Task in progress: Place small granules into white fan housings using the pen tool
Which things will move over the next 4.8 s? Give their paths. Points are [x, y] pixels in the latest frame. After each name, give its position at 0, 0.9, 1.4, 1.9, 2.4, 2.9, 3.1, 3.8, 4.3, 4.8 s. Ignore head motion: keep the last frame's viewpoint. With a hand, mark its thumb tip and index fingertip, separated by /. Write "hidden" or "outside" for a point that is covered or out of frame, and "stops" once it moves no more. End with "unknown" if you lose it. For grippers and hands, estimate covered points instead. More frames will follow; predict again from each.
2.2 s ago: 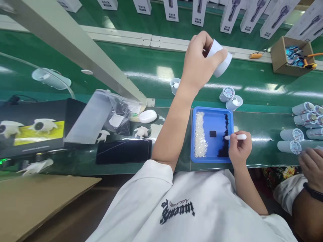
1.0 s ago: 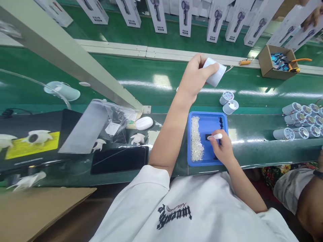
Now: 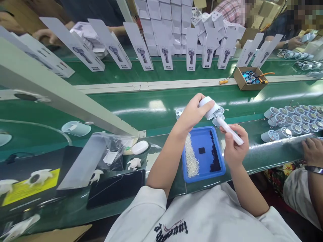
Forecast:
white pen tool: [230, 130] [219, 137] [211, 133] [210, 141] [207, 150] [206, 149] [214, 149] [220, 147] [215, 148] [225, 132]
white cylindrical fan housing: [210, 108] [275, 115] [202, 116] [182, 117] stops
white cylindrical fan housing: [180, 112] [180, 112] [180, 112] [186, 114] [198, 101] [185, 89] [182, 86] [177, 83] [179, 81] [202, 95]
left hand: [213, 102]/[207, 106] [230, 110]/[215, 115] unknown
right hand: [227, 133]/[229, 128] [216, 138]/[206, 134] [210, 137]/[205, 133] [208, 144]/[209, 141] [202, 149]/[205, 151] [202, 150]/[204, 153] [209, 148]/[211, 151] [216, 144]/[219, 149] [211, 148]/[213, 149] [224, 136]/[226, 132]

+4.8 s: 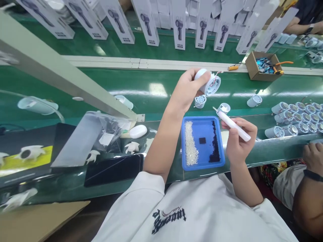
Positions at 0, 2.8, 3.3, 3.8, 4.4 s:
white pen tool: [233, 125] [212, 135] [207, 134] [217, 143] [211, 145]
white cylindrical fan housing: [208, 82] hidden [207, 106] stops
white cylindrical fan housing: [124, 102] hidden hidden [168, 104] [184, 89]
right hand: [231, 129]/[234, 125] [207, 138]/[206, 134] [203, 136]/[205, 129] [214, 145]/[216, 144] [208, 142]/[208, 145]

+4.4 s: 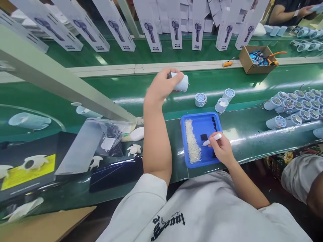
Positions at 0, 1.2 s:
white pen tool: [212, 139] [222, 136]
white cylindrical fan housing: [179, 82] [183, 71]
left hand: [182, 74]/[181, 75] [187, 58]/[175, 65]
right hand: [209, 136]/[209, 140] [218, 134]/[219, 137]

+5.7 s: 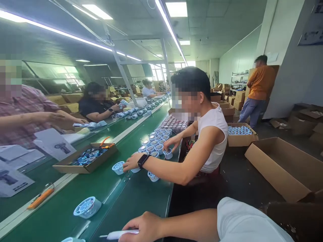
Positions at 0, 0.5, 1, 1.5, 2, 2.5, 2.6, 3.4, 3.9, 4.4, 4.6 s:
white pen tool: [121, 235] [125, 228] [124, 216] [113, 237] outside outside outside outside outside outside outside
right hand: outside outside/[123, 237] [122, 225]/[129, 224] outside/[121, 229] outside outside outside outside outside outside outside

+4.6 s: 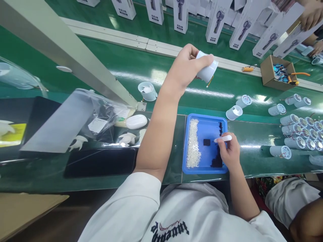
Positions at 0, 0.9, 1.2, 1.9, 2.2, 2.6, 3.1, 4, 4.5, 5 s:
white pen tool: [224, 139] [251, 121] [242, 120] [240, 125] [238, 114] [216, 132] [210, 135] [213, 136] [227, 136] [224, 139]
white cylindrical fan housing: [206, 67] [231, 92] [233, 91] [239, 105] [234, 89] [208, 99] [247, 106] stops
white cylindrical fan housing: [147, 91] [147, 91] [147, 91] [147, 91] [147, 91] [147, 91] [147, 91] [190, 99] [194, 100] [206, 77]
left hand: [211, 56]/[199, 59] [242, 82]/[234, 87] [247, 83]/[235, 90] [258, 79]/[239, 97] [250, 86]/[236, 83] [212, 104]/[210, 95] [188, 91]/[184, 86] [193, 102]/[192, 93] [195, 105]/[197, 96] [205, 76]/[203, 64]
right hand: [219, 138]/[221, 139] [252, 124]/[251, 120] [240, 124]/[238, 119] [241, 129]/[226, 124] [237, 118]/[228, 112] [213, 131]/[213, 131] [207, 133]/[208, 135] [209, 134]/[211, 137] [221, 129]/[224, 137] [220, 130]/[224, 140]

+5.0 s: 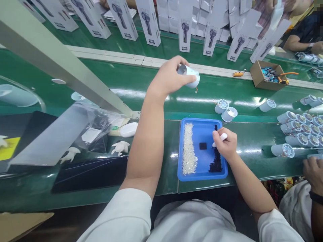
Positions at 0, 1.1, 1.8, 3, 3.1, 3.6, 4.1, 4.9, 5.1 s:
white pen tool: [220, 139] [218, 137] [216, 136] [219, 138] [212, 139] [234, 118] [235, 119] [223, 118] [223, 121]
white cylindrical fan housing: [189, 75] [185, 60] [188, 64] [206, 71] [209, 72] [235, 87] [240, 91] hidden hidden
left hand: [194, 79]/[191, 69] [193, 54]/[187, 51] [197, 59]/[190, 55] [205, 61]/[199, 65] [207, 65]/[208, 69] [218, 89]/[218, 93] [224, 91]/[221, 94] [229, 83]/[221, 94] [231, 83]/[218, 100]
right hand: [214, 131]/[220, 141] [213, 131]/[216, 139] [212, 130]/[215, 138] [209, 132]/[213, 139] [205, 134]/[210, 141] [237, 121]/[234, 118] [238, 121]/[232, 117] [221, 123]/[214, 122] [222, 125]/[214, 120]

